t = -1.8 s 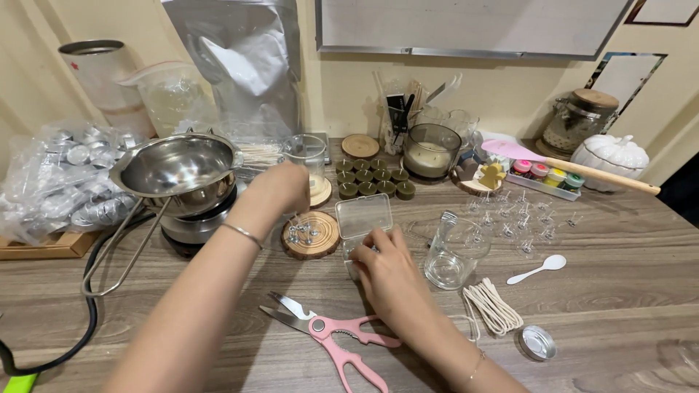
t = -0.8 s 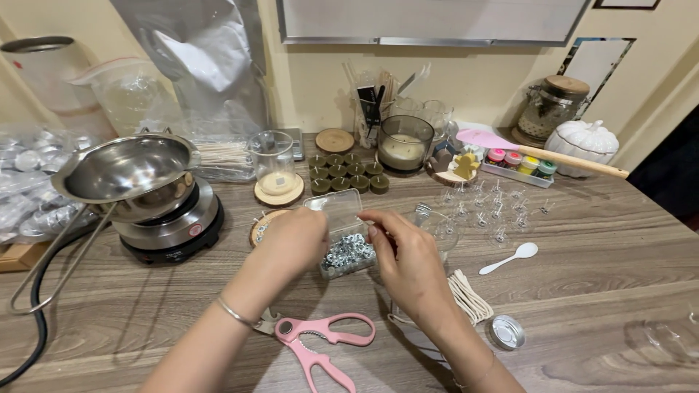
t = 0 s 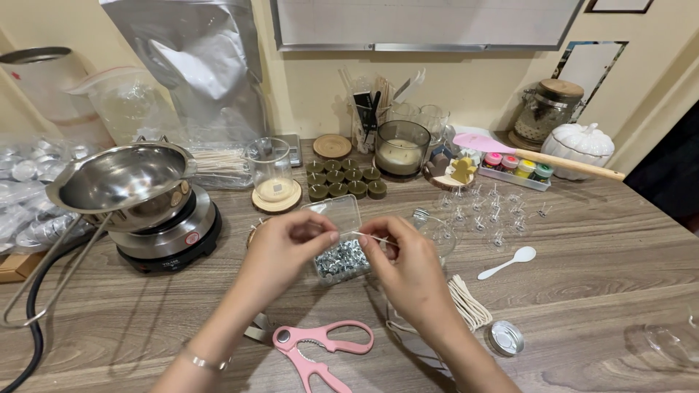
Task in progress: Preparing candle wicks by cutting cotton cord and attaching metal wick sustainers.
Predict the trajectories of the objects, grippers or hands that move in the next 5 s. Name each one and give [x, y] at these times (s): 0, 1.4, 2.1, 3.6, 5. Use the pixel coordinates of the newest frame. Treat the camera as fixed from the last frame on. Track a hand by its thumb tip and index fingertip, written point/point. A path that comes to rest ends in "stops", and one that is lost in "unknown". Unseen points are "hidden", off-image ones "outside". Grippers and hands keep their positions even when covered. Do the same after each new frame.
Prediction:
white cotton cord bundle: [466, 305] [452, 295] [453, 293] [452, 296] [460, 298]
metal wick sustainer: [337, 235] [332, 245] stops
left hand: [333, 239]/[334, 234] [328, 258]/[326, 231] [323, 255]/[331, 239] [324, 256]/[329, 240] [319, 251]/[326, 244]
right hand: [363, 239]/[363, 235] [340, 248]/[345, 237] [342, 253]/[343, 240] [339, 250]/[339, 242] [341, 254]/[341, 236]

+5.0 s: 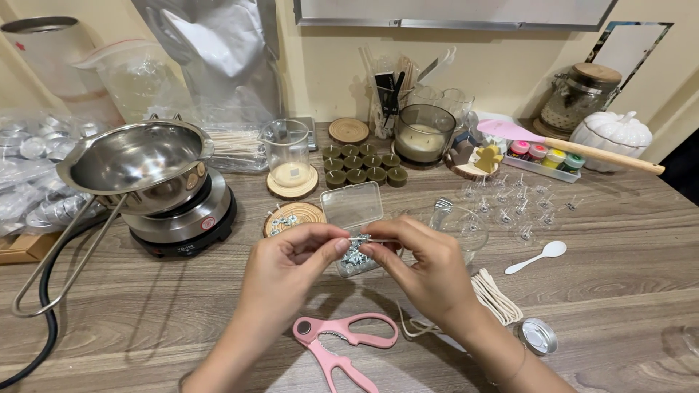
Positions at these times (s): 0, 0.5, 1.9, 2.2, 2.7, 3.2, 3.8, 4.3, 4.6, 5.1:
pink-handled scissors: [320, 335] [320, 335] [415, 352] [420, 312] [372, 292] [373, 290] [372, 290] [370, 291] stops
white cotton cord bundle: [494, 299] [495, 299] [479, 296] [487, 301] stops
metal wick sustainer: [355, 240] [367, 234] [332, 234] [344, 233] [347, 245] [350, 249] [349, 250] [349, 251] stops
left hand: [342, 245]/[348, 237] [348, 256]/[334, 203] [325, 241]/[330, 234] [336, 242]/[339, 232] [340, 253]/[346, 245] [347, 255]/[348, 249] [343, 262]/[347, 252] stops
right hand: [367, 249]/[366, 230] [372, 247]/[372, 226] [476, 375]/[472, 309] [440, 343]/[423, 328] [379, 334]/[362, 316] [378, 331]/[363, 314] [373, 334]/[362, 313] [372, 337]/[361, 312] [368, 340]/[359, 316] [368, 339]/[358, 319]

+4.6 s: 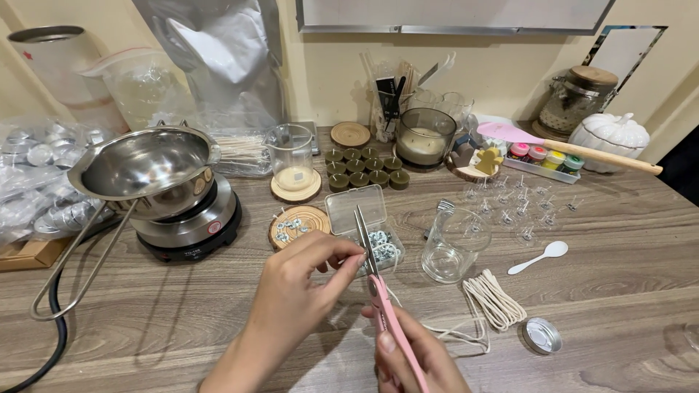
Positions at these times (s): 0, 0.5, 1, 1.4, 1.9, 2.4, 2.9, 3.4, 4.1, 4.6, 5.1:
pink-handled scissors: [379, 290] [376, 293] [376, 291] [376, 289] [348, 337] [333, 339] [341, 347] stops
white cotton cord bundle: [490, 301] [494, 300] [492, 299] [493, 301] [493, 301] [493, 301] [493, 301] [513, 303] [498, 298] [491, 298] [492, 298]
metal wick sustainer: [365, 253] [361, 255] [362, 253] [360, 252] [324, 233] [299, 220] hidden hidden hidden hidden hidden
left hand: [356, 261]/[357, 253] [355, 260]/[354, 252] [354, 261]/[355, 254] [356, 257]/[356, 251] [301, 196]/[301, 192] [300, 217]/[292, 203] [339, 197]/[334, 194] [356, 248]/[351, 242] [354, 244]/[351, 245] [350, 255]/[356, 251] [357, 261]/[359, 253]
right hand: [379, 338]/[368, 314] [378, 337]/[368, 317] [384, 332]/[364, 318] [388, 324]/[364, 312] [370, 377]/[370, 319] [372, 360]/[370, 332] [421, 238]/[421, 213] [416, 238]/[418, 233] [392, 247]/[395, 238] [381, 251]/[377, 244] [378, 255]/[381, 242]

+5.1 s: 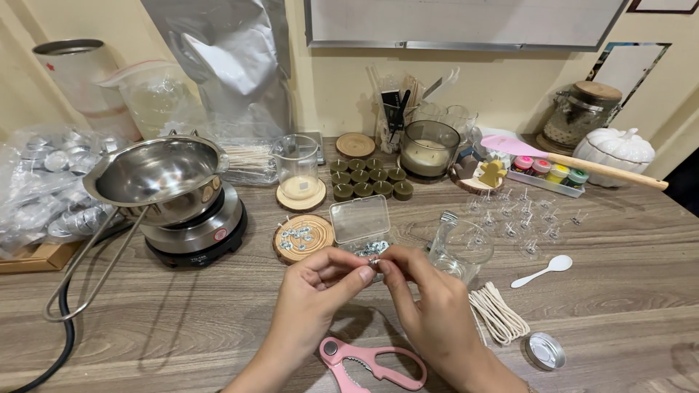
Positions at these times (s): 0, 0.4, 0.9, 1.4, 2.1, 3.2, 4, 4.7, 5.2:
metal wick sustainer: [374, 263] [375, 265] [367, 324] [368, 328] [368, 328] [368, 328] [371, 294] [373, 263] [375, 265]
left hand: [364, 273]/[366, 266] [366, 276]/[367, 268] [357, 321]/[359, 313] [370, 288]/[368, 273] [365, 278]/[366, 271] [366, 275]/[362, 268] [378, 306]/[381, 298] [367, 272]/[369, 250] [369, 276]/[372, 255]
right hand: [385, 269]/[388, 255] [385, 270]/[389, 259] [396, 258]/[389, 260] [381, 276]/[376, 281] [380, 278]/[381, 269] [380, 277]/[380, 267] [397, 263]/[398, 261] [383, 273]/[391, 267] [383, 275]/[388, 264]

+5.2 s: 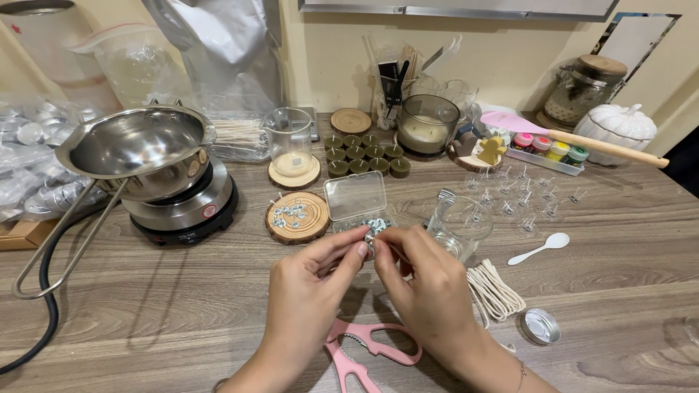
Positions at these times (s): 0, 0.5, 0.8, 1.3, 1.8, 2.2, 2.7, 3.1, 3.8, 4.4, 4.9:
metal wick sustainer: [369, 239] [367, 238] [371, 241] [371, 242] [371, 247] [368, 241] [366, 241] [368, 241] [370, 249] [364, 245] [356, 253]
left hand: [363, 251]/[366, 229] [360, 250]/[364, 229] [359, 245]/[365, 231] [363, 251]/[368, 235] [362, 254]/[368, 241] [358, 249]/[364, 234] [357, 248]/[363, 234] [359, 252]/[363, 236] [364, 259]/[368, 244] [353, 255]/[354, 240] [348, 257]/[339, 253]
right hand: [377, 249]/[383, 238] [378, 246]/[381, 236] [384, 241]/[386, 234] [380, 243]/[383, 234] [378, 245]/[370, 249] [376, 248]/[370, 238] [374, 247]/[378, 237] [379, 243]/[382, 232] [377, 255]/[373, 259] [373, 250]/[372, 239] [362, 263]/[359, 241]

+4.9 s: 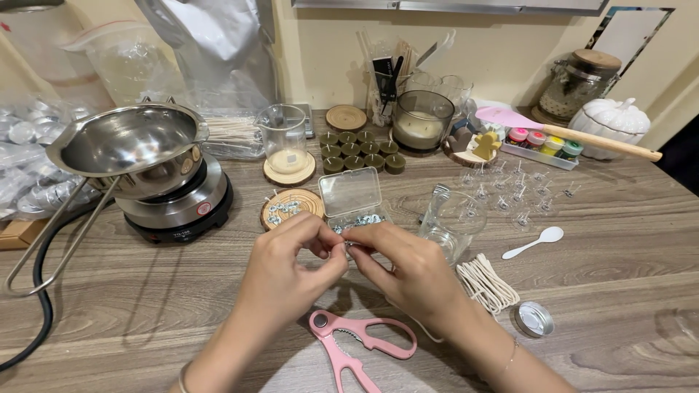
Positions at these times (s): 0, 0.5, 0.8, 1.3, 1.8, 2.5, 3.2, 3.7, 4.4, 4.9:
pink-handled scissors: [332, 327] [332, 327] [332, 327] [332, 327] [332, 327] [332, 327] [376, 347] [367, 294] [341, 255] [338, 285]
white cotton cord bundle: [486, 285] [489, 288] [489, 288] [497, 289] [497, 289] [500, 291] [491, 287] stops
metal wick sustainer: [347, 245] [350, 243] [347, 244] [360, 240] [367, 235] [357, 238] [325, 215] [320, 213] [320, 209] [282, 187]
left hand: [340, 249]/[331, 246] [344, 252]/[333, 248] [340, 248]/[325, 247] [348, 252]/[345, 235] [346, 246]/[344, 231] [348, 245]/[348, 229] [319, 220]/[318, 213] [315, 216]/[315, 211] [318, 214]/[318, 211] [280, 188]/[277, 183]
right hand: [354, 255]/[351, 233] [356, 253]/[348, 235] [358, 251]/[353, 231] [370, 249]/[360, 231] [376, 241]/[368, 225] [368, 247]/[359, 228] [442, 343]/[427, 308] [374, 336]/[360, 320] [333, 283]/[326, 286] [336, 324]/[340, 305]

